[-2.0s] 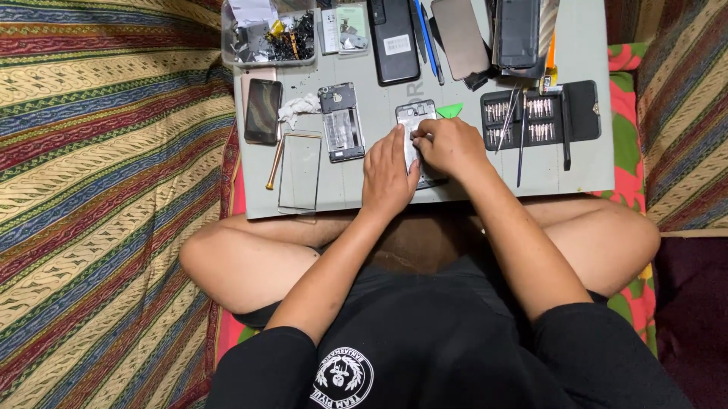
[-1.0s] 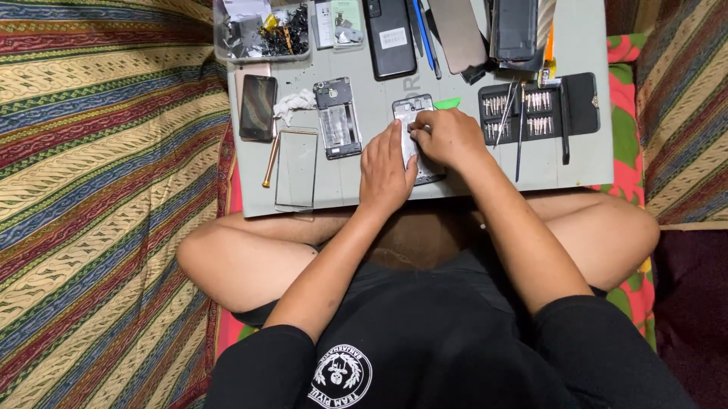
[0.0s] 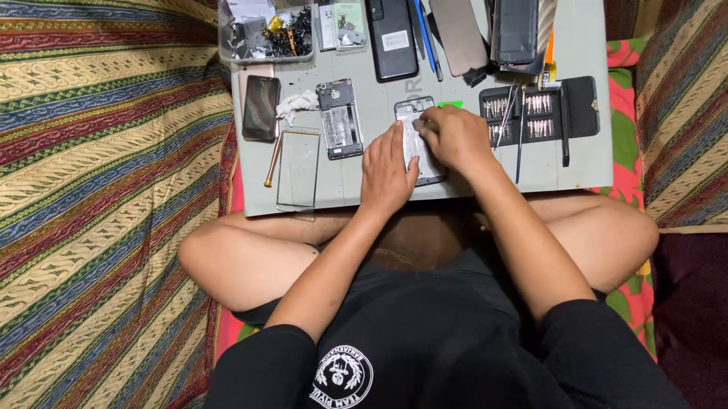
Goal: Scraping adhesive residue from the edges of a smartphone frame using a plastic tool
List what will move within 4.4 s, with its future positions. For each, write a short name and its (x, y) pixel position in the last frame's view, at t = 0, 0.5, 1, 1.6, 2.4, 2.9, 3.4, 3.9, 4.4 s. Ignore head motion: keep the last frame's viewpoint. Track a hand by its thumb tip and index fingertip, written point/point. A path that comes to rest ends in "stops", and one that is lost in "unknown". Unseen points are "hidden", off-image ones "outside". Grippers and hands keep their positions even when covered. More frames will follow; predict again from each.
left hand: (416, 157)/(400, 122) (416, 157)/(400, 123) (417, 157)/(401, 122) (412, 161)/(401, 124) (410, 164)/(404, 125) outside unknown
right hand: (426, 134)/(425, 121) (424, 122)/(420, 116) (429, 119)/(427, 115) (412, 149)/(414, 128) (404, 148)/(413, 130) (406, 149)/(415, 128) (404, 151)/(413, 133) (417, 151)/(414, 134) (427, 158)/(419, 132)

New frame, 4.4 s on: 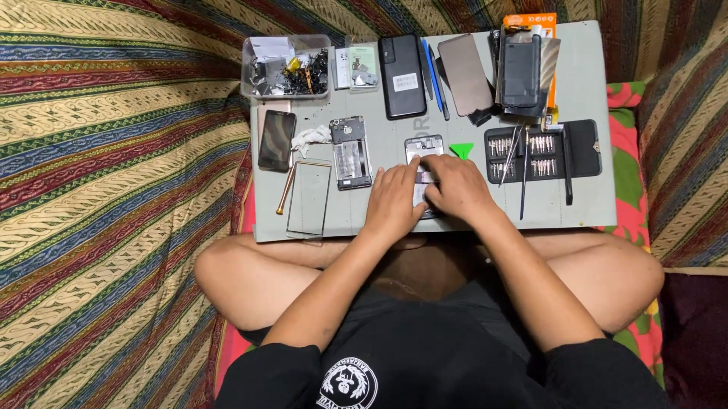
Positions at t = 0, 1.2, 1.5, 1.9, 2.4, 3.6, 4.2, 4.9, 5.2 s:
small flat scraper blade: hidden (425, 171) (424, 170) (424, 168) (433, 168) (424, 164) (425, 160) (420, 142) (417, 144)
left hand: (422, 206)/(416, 158) (416, 200)/(412, 139) (416, 199)/(412, 139) (417, 200)/(411, 138) stops
right hand: (431, 187)/(425, 162) (433, 185)/(427, 179) (432, 181)/(426, 177) (434, 180)/(428, 174) (441, 172)/(446, 164) (432, 166)/(440, 166) (435, 161)/(435, 155) (422, 151)/(427, 141) (425, 155)/(425, 141)

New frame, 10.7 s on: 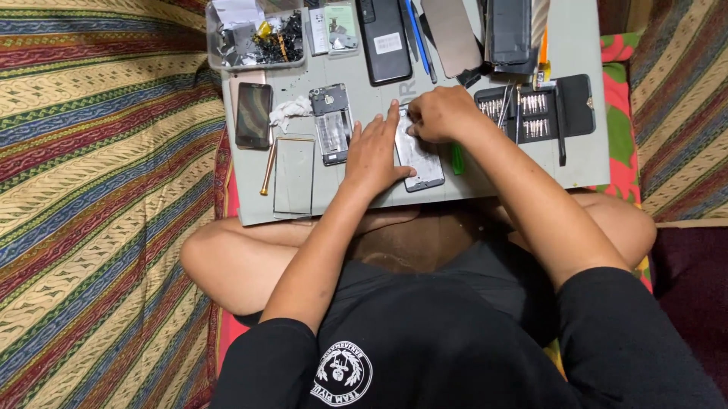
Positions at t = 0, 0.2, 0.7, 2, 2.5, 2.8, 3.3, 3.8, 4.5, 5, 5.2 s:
small flat scraper blade: (413, 119) (411, 116) (411, 116) (430, 138) (403, 120) (396, 122) (399, 141) (403, 142) (398, 134) (392, 112) (412, 107)
crumpled white tissue: (291, 110) (291, 110) (291, 110) (375, 126) hidden hidden hidden hidden hidden hidden hidden
silver smartphone frame with adhesive residue: (419, 148) (416, 146) (417, 147) (412, 143) (409, 143) stops
left hand: (411, 173)/(391, 102) (411, 173)/(391, 102) (411, 173)/(391, 101) (380, 141)/(368, 120) (409, 164)/(386, 126) (413, 166)/(392, 138) (410, 168)/(390, 142) (409, 170)/(390, 141) (407, 169)/(393, 152) (405, 167)/(391, 144) (407, 166)/(390, 142)
right hand: (414, 126)/(419, 120) (412, 128)/(418, 122) (413, 130)/(420, 122) (424, 143)/(427, 129) (417, 126)/(404, 113) (410, 121)/(400, 114) (418, 141)/(403, 131) (416, 144)/(407, 134) (414, 137)/(406, 130) (410, 121)/(403, 111) (424, 118)/(416, 109)

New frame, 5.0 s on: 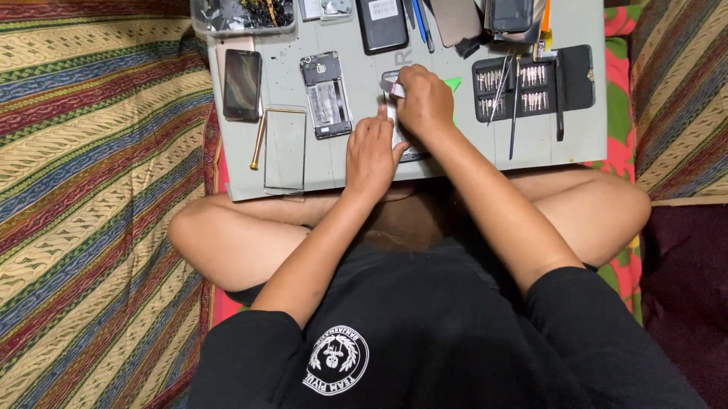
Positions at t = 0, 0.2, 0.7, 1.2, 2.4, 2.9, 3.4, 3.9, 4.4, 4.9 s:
small flat scraper blade: (392, 87) (414, 83) (397, 80) (399, 88) (453, 106) (419, 121) (413, 118) stops
left hand: (404, 147)/(391, 121) (406, 145)/(390, 119) (405, 147)/(392, 118) (403, 145)/(390, 113) (415, 142)/(396, 105) (415, 161)/(392, 117) (412, 168)/(392, 119) stops
right hand: (411, 97)/(404, 87) (425, 95)/(418, 85) (414, 91)/(409, 84) (407, 99)/(408, 93) (451, 121)/(452, 90) (425, 133)/(418, 114) (423, 127)/(414, 120) (424, 123)/(415, 119) stops

